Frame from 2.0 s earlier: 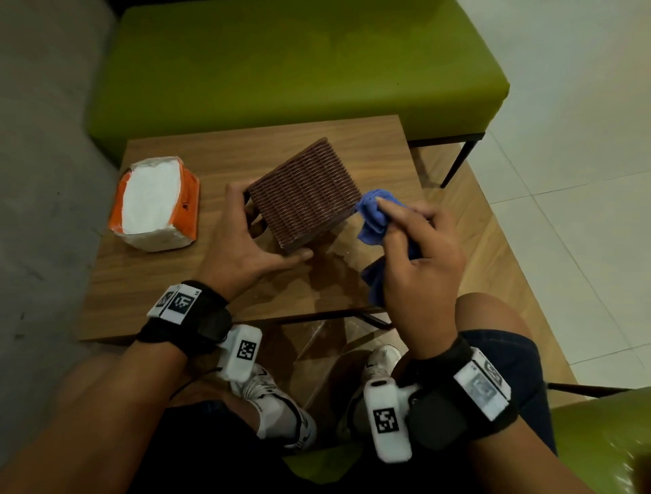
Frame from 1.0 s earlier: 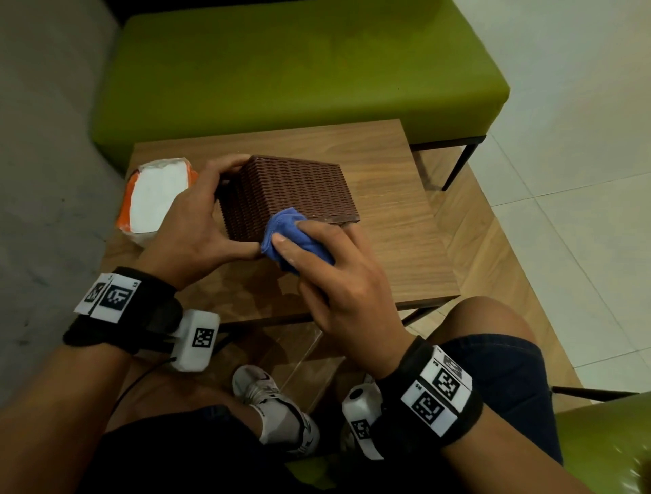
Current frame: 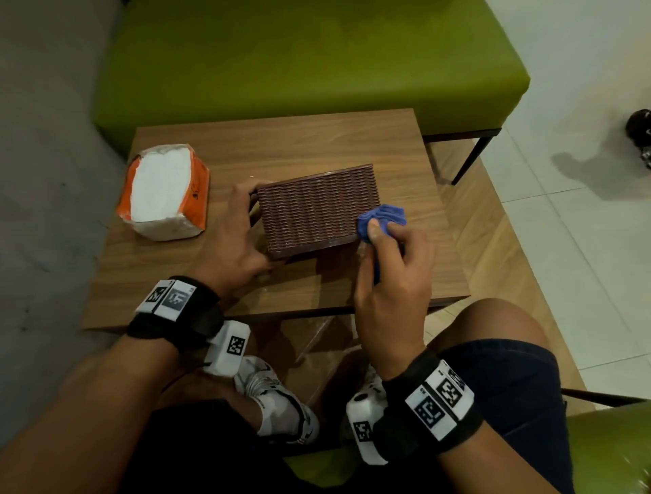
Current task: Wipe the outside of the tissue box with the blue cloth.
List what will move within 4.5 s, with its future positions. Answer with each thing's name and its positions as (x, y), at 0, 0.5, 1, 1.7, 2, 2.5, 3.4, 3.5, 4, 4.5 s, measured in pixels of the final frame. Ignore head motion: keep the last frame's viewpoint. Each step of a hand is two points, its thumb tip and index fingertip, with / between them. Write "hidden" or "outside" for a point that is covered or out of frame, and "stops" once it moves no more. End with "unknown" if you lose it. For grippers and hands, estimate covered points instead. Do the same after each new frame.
brown woven tissue box: (317, 211) (327, 209) (331, 216) (317, 218) (324, 221) (342, 213) (333, 212) (330, 212) (322, 215) (322, 200)
blue cloth: (380, 221) (307, 232) (272, 231) (337, 187) (363, 186) (292, 203) (300, 249) (343, 226) (377, 218) (359, 199)
left hand: (296, 255)/(272, 185) (301, 252)/(280, 188) (291, 254)/(280, 194) (301, 265)/(276, 199) (303, 266)/(277, 199) (298, 262)/(278, 199) (301, 265)/(279, 200) (302, 267)/(279, 199) (303, 271)/(271, 197) (318, 261)/(289, 187)
right hand: (374, 249)/(377, 227) (311, 265)/(301, 245) (282, 258)/(270, 233) (338, 210)/(332, 192) (368, 204)/(361, 185) (298, 223)/(291, 214) (305, 277)/(297, 261) (344, 250)/(338, 233) (377, 230)/(369, 209) (357, 218)/(348, 196)

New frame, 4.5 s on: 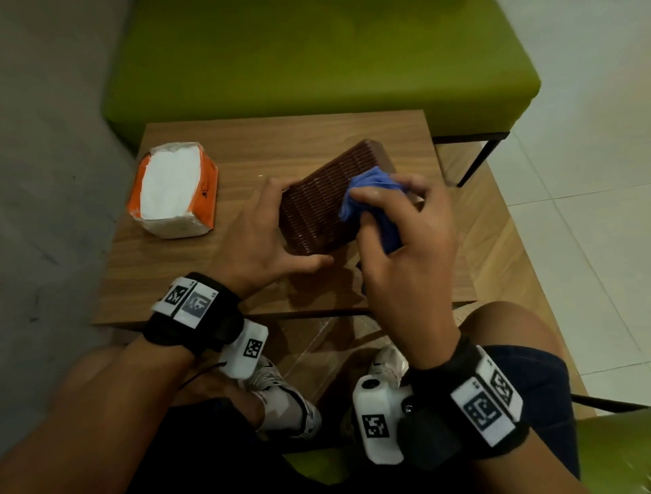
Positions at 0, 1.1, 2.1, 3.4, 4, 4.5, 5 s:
brown woven tissue box: (335, 199) (332, 195) (342, 209) (365, 176) (331, 219) (326, 239) (337, 235)
flat brown tissue box lid: hidden hidden hidden hidden (338, 219) (337, 241) (345, 235)
blue cloth: (373, 199) (350, 222) (388, 173) (304, 202) (400, 158) (334, 168) (352, 170)
left hand: (329, 260)/(301, 185) (316, 249)/(295, 173) (328, 252)/(307, 179) (331, 245)/(313, 199) (305, 209)/(294, 167) (317, 221)/(312, 176) (313, 217)/(308, 172)
right hand: (371, 218)/(363, 195) (354, 245)/(354, 226) (403, 183)/(399, 167) (321, 221)/(309, 207) (410, 168)/(411, 132) (352, 190)/(342, 170) (368, 186)/(358, 168)

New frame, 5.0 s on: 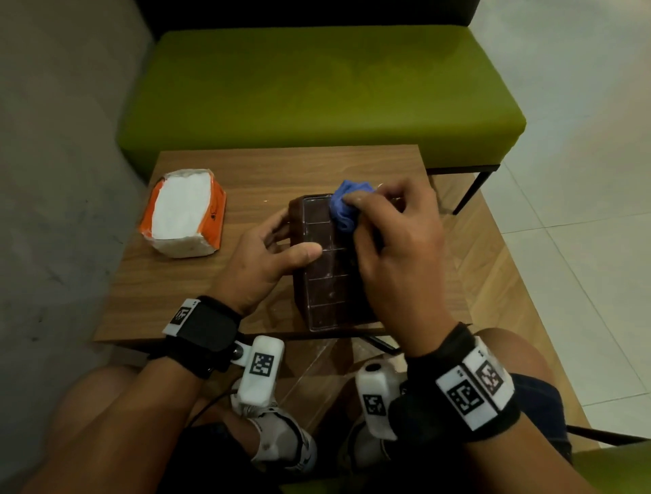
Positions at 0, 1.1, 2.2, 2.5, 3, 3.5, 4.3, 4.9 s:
brown woven tissue box: (335, 262) (330, 264) (348, 255) (339, 247) (335, 238) (338, 240) (332, 219) (327, 216)
flat brown tissue box lid: (343, 262) (338, 264) (354, 257) (345, 249) (339, 238) (341, 240) (339, 224) (330, 216)
blue cloth: (349, 204) (334, 224) (382, 202) (361, 205) (365, 221) (363, 202) (331, 255) (393, 210)
left hand: (313, 245)/(309, 203) (322, 249)/(316, 203) (310, 230)/(306, 212) (309, 216)/(304, 205) (290, 207)/(292, 198) (298, 212)/(296, 199) (293, 220)/(278, 205) (293, 222)/(275, 203)
right hand: (364, 218)/(355, 201) (345, 238)/(337, 221) (400, 211)/(391, 189) (370, 224)/(357, 205) (376, 234)/(369, 219) (380, 217)/(379, 193) (350, 269)/(341, 253) (409, 215)/(404, 197)

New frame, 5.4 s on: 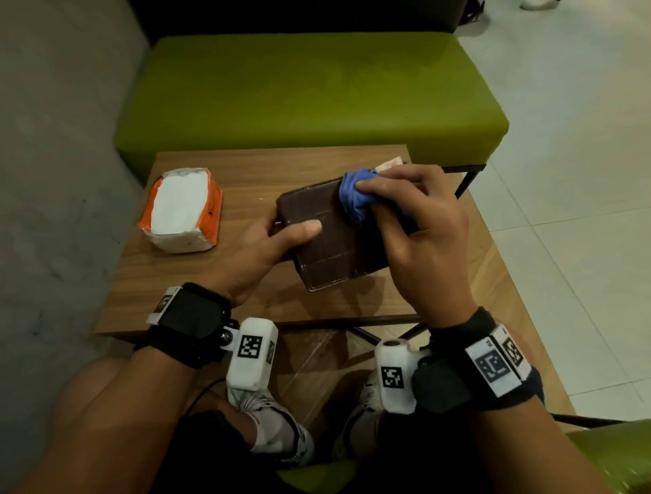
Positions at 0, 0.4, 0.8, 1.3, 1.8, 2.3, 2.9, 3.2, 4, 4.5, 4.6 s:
brown woven tissue box: (344, 230) (337, 209) (336, 214) (330, 222) (331, 208) (325, 200) (323, 189) (322, 188) (324, 201) (324, 210) (321, 209)
flat brown tissue box lid: (346, 230) (339, 208) (338, 213) (333, 221) (333, 207) (326, 198) (324, 187) (324, 186) (326, 199) (326, 208) (323, 207)
blue cloth: (359, 196) (348, 210) (357, 197) (344, 188) (370, 179) (422, 195) (334, 235) (326, 238) (316, 248) (322, 259) (363, 236)
left hand: (312, 226)/(311, 205) (305, 226)/(292, 196) (307, 232)/(294, 204) (309, 242)/(292, 212) (299, 219)/(294, 195) (286, 212)/(286, 194) (281, 198)/(284, 194) (282, 200)/(285, 196) (284, 210)/(288, 204) (281, 218)/(284, 209) (278, 216)/(282, 206)
right hand: (381, 200)/(369, 184) (363, 225)/(357, 208) (370, 210)/(367, 194) (359, 202)/(353, 188) (378, 193)/(373, 179) (437, 187)/(434, 167) (342, 248)/(340, 233) (338, 247)/(335, 234) (327, 258)/(323, 248) (327, 273)/(329, 257) (368, 242)/(371, 227)

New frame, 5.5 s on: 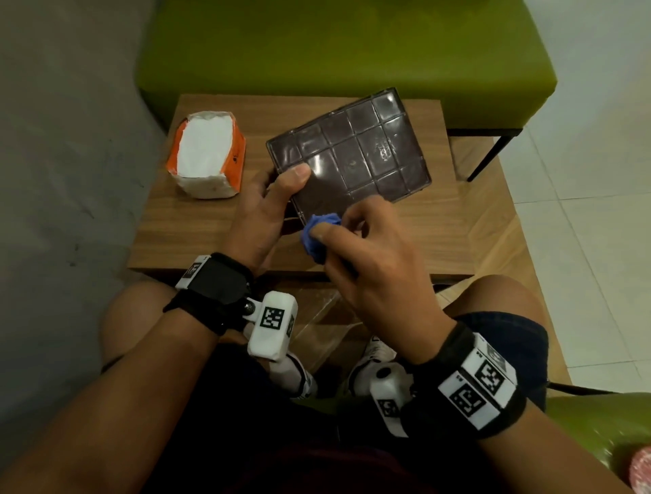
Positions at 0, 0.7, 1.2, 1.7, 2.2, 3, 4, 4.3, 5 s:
brown woven tissue box: (348, 163) (352, 165) (345, 168) (353, 189) (352, 190) (326, 137) (338, 146) (320, 124) (329, 127)
flat brown tissue box lid: (350, 161) (354, 162) (348, 166) (356, 187) (356, 189) (328, 133) (339, 145) (322, 121) (330, 123)
blue cloth: (320, 235) (336, 228) (399, 192) (393, 127) (404, 116) (420, 122) (387, 118) (377, 164) (355, 192)
left hand: (306, 169)/(310, 170) (305, 160)/(306, 158) (299, 160)/(301, 153) (318, 183)/(316, 160) (323, 183)/(313, 159) (291, 150)/(287, 130) (318, 151)/(306, 142) (316, 138)/(308, 128) (328, 149)/(333, 146)
right hand: (333, 242)/(329, 229) (346, 236)/(342, 223) (409, 201)/(406, 186) (408, 136)/(400, 122) (415, 114)/(412, 104) (431, 144)/(433, 104) (405, 137)/(397, 110) (393, 173)/(390, 148) (365, 181)/(364, 149)

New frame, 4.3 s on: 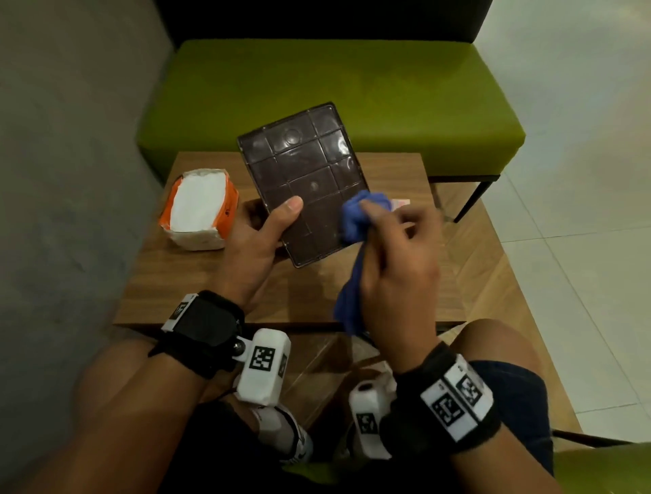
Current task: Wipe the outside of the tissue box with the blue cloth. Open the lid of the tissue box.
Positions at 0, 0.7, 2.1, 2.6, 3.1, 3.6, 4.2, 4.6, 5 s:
brown woven tissue box: (306, 186) (313, 190) (299, 246) (303, 226) (301, 223) (300, 219) stops
flat brown tissue box lid: (307, 184) (314, 187) (300, 237) (303, 208) (301, 208) (299, 203) (298, 195) (298, 236) (304, 287)
blue cloth: (359, 226) (339, 253) (409, 230) stops
left hand: (302, 200)/(294, 190) (313, 210)/(319, 206) (289, 221)/(289, 236) (263, 200)/(275, 201) (268, 216)/(255, 196) (273, 219)/(252, 191) (268, 209)/(259, 186) (246, 222)/(241, 226) (267, 278)/(257, 275)
right hand: (375, 232)/(371, 208) (350, 240)/(347, 210) (367, 189)/(372, 173) (329, 207)/(339, 212) (325, 205)/(337, 194) (328, 204)/(341, 186) (333, 196)/(335, 190) (351, 239)/(342, 246) (346, 282)/(349, 284)

